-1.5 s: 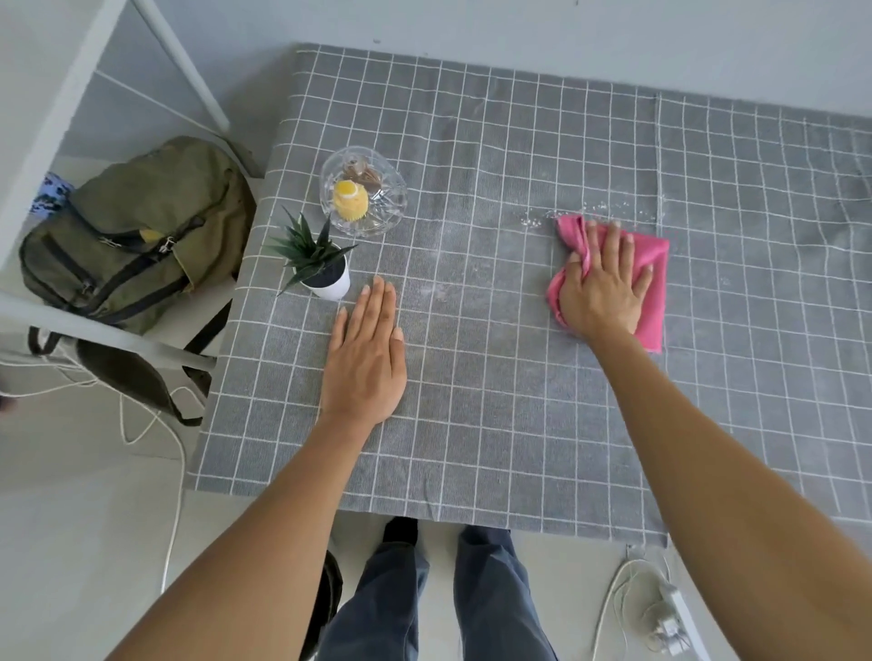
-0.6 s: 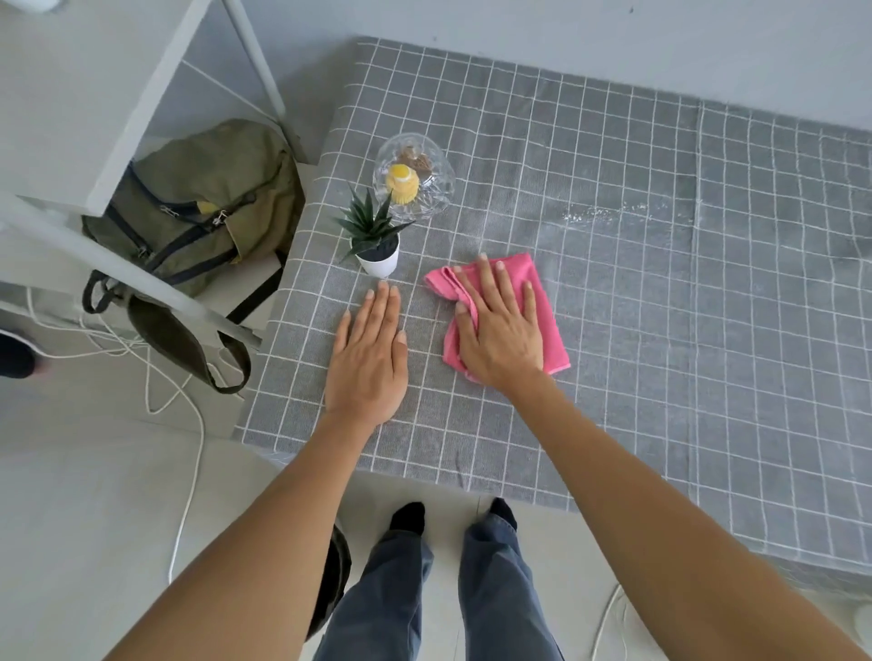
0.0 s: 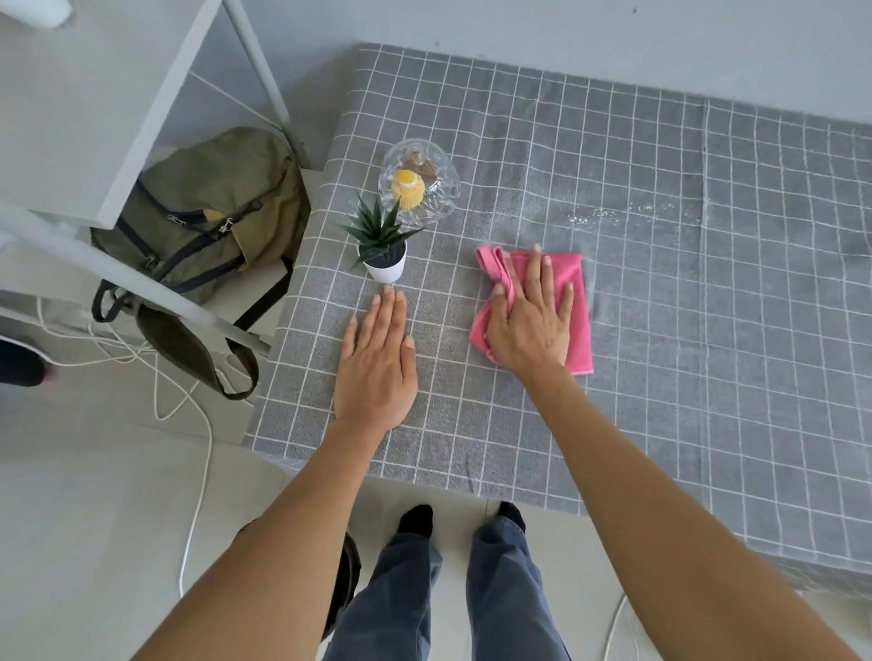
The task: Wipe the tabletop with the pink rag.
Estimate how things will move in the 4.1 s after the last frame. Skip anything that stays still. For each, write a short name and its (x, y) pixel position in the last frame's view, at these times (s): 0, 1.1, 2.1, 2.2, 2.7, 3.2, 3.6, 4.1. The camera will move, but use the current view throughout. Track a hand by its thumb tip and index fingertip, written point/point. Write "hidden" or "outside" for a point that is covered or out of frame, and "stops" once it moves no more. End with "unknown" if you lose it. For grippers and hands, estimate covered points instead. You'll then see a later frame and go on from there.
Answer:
pink rag: (535, 309) (483, 345) (603, 299) (602, 302) (595, 305) (742, 296) (659, 291) (690, 291)
left hand: (404, 338)/(393, 293) (404, 338)/(393, 292) (400, 336)/(389, 293) (401, 337)/(390, 293) (488, 280)/(484, 241) (511, 252)/(509, 213) stops
right hand: (503, 288)/(516, 248) (442, 331)/(448, 287) (574, 277)/(593, 244) (572, 277)/(588, 246) (561, 283)/(571, 246) (712, 273)/(741, 237) (626, 267)/(642, 230) (659, 266)/(677, 230)

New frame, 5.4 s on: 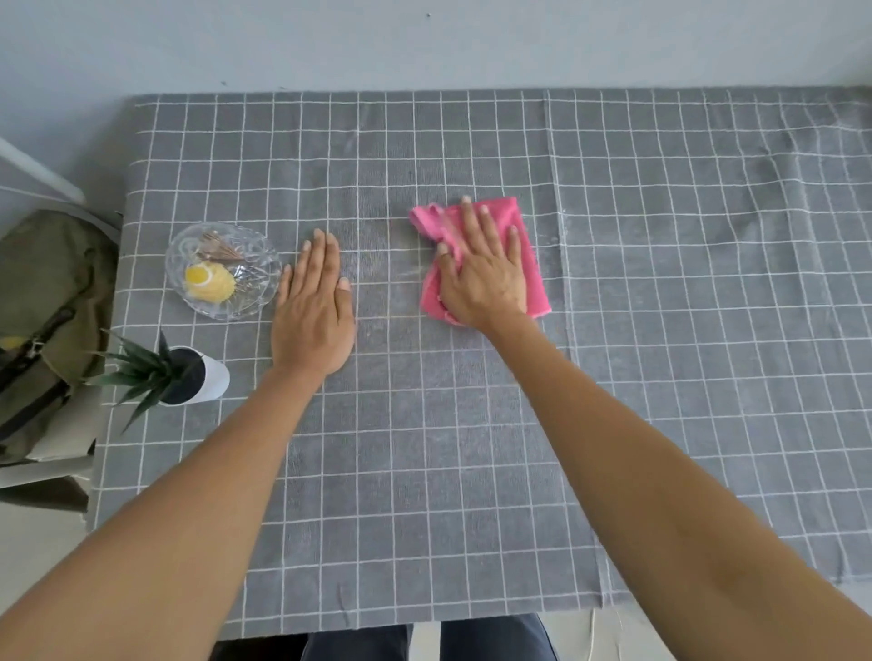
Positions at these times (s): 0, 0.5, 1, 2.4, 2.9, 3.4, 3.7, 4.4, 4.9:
pink rag: (482, 260) (524, 258) (481, 269) (430, 317) (512, 287) (472, 298) (500, 287) (526, 279) (439, 315)
right hand: (443, 244)/(452, 200) (485, 234)/(496, 194) (441, 254)/(448, 211) (385, 308)/(382, 265) (474, 265)/(484, 223) (429, 286)/(433, 242) (451, 269)/(462, 228) (490, 264)/(494, 223) (402, 315)/(389, 271)

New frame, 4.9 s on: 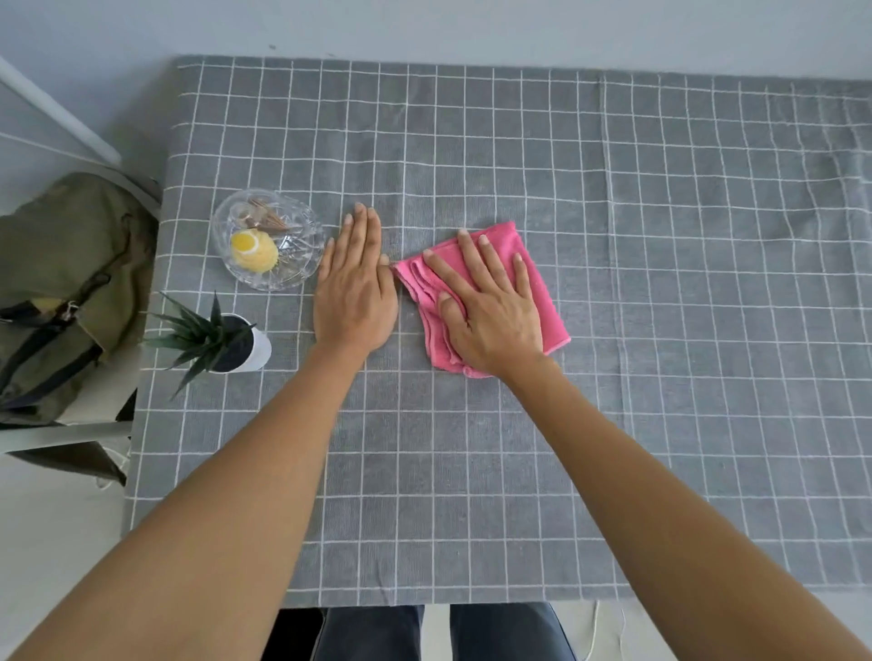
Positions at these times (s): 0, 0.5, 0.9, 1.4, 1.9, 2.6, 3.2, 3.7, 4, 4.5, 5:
pink rag: (484, 297) (570, 258) (492, 271) (589, 253) (500, 291) (548, 304) (477, 310) (539, 307) (519, 315) (565, 323) (519, 344)
left hand: (376, 257)/(364, 209) (376, 254)/(362, 208) (376, 255)/(363, 208) (374, 256)/(360, 209) (376, 256)/(365, 209) (367, 293)/(359, 247) (350, 311)/(339, 262) stops
right hand: (446, 295)/(435, 250) (535, 240)/(537, 195) (459, 265)/(447, 221) (563, 229)/(580, 188) (467, 284)/(458, 241) (518, 274)/(540, 236) (436, 288)/(458, 243) (505, 282)/(527, 240) (480, 285)/(505, 243) (534, 302)/(541, 258) (484, 316)/(503, 271)

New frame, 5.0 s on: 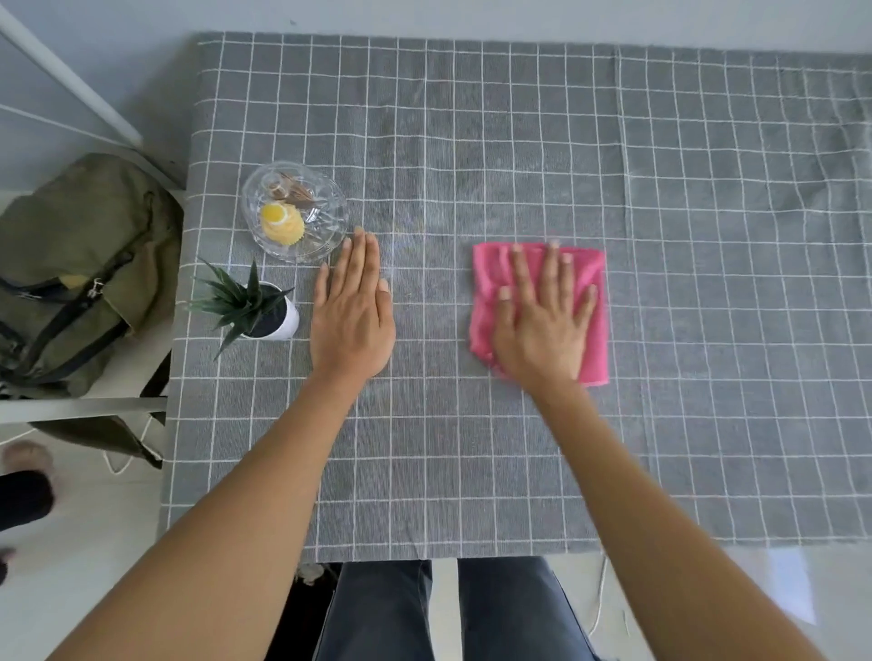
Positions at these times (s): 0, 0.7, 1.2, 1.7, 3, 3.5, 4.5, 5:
pink rag: (540, 312) (673, 310) (499, 231) (653, 214) (667, 270) (638, 340) (771, 393) (629, 439)
left hand: (375, 283)/(364, 237) (371, 282)/(361, 236) (415, 250)/(404, 204) (407, 248)/(394, 203) (410, 250)/(397, 204) (428, 329)/(419, 281) (511, 372)/(494, 322) (497, 382)/(487, 333)
right hand: (506, 286)/(523, 242) (649, 282)/(663, 245) (465, 212)/(463, 175) (634, 185)/(641, 153) (646, 235)/(677, 209) (612, 323)/(609, 280) (749, 367)/(757, 328) (592, 414)/(603, 366)

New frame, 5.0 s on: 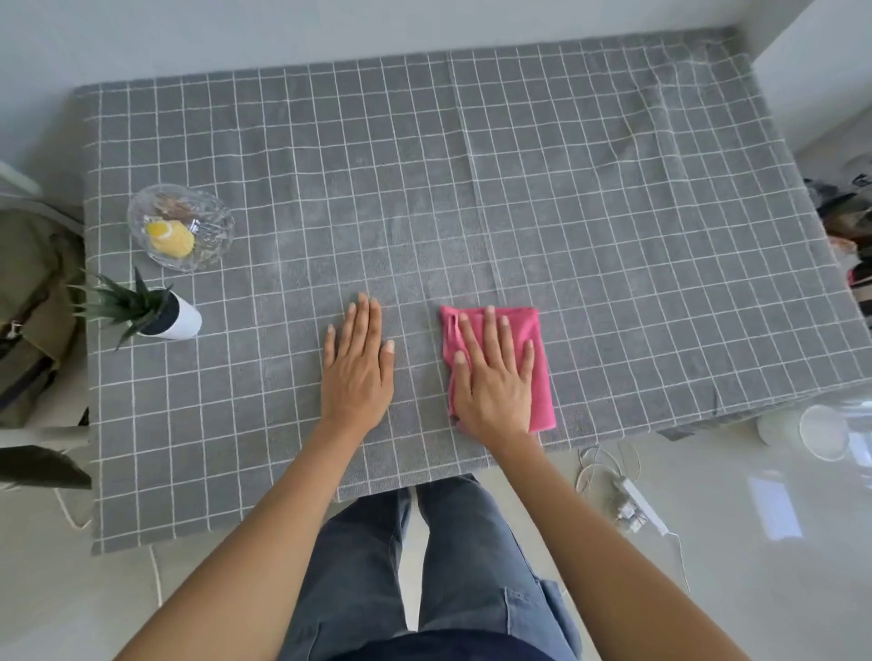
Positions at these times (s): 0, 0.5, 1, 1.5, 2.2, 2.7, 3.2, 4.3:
pink rag: (497, 368) (540, 318) (543, 320) (542, 321) (538, 312) (611, 315) (711, 312) (743, 328)
left hand: (383, 342)/(368, 303) (381, 352)/(361, 313) (483, 352)/(459, 311) (544, 375)/(519, 329) (527, 364)/(520, 318) (577, 320)/(576, 279) (678, 307)/(673, 279) (744, 372)/(740, 328)
right hand: (463, 353)/(469, 313) (513, 304)/(523, 266) (559, 360)/(558, 317) (569, 379)/(574, 324) (607, 344)/(582, 304) (681, 339)/(654, 293) (785, 315)/(762, 267) (818, 370)/(800, 323)

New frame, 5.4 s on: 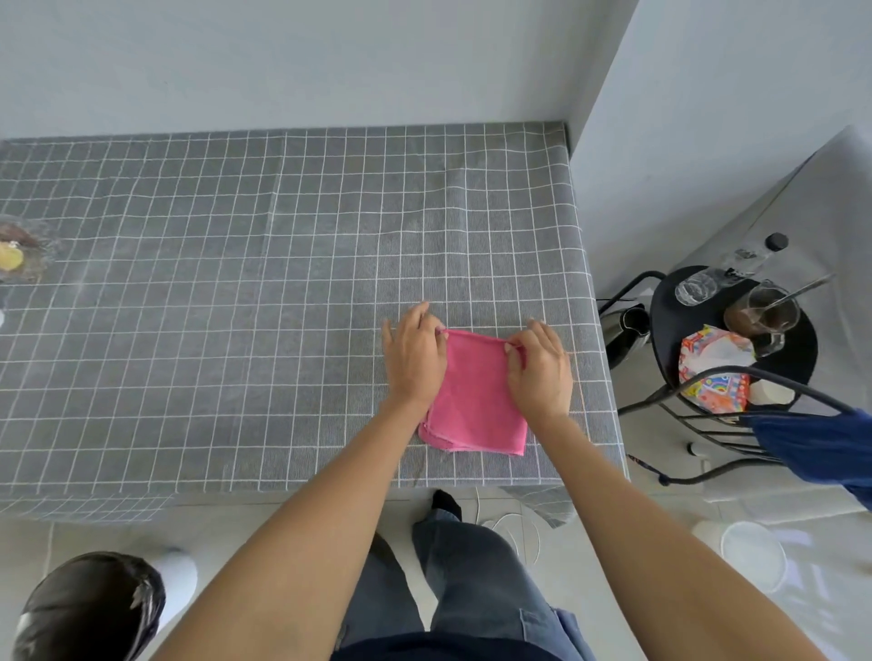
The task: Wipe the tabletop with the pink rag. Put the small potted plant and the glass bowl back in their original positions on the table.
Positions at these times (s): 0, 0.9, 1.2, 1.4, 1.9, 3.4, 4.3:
left hand: (441, 332)/(440, 328) (461, 395)/(441, 355) (459, 396)/(438, 355) (434, 364)/(416, 326) (240, 299)/(219, 259) outside outside
right hand: (517, 344)/(511, 346) (492, 384)/(502, 343) (492, 384)/(500, 344) (507, 347)/(520, 315) (391, 273)/(409, 237) (7, 274)/outside outside

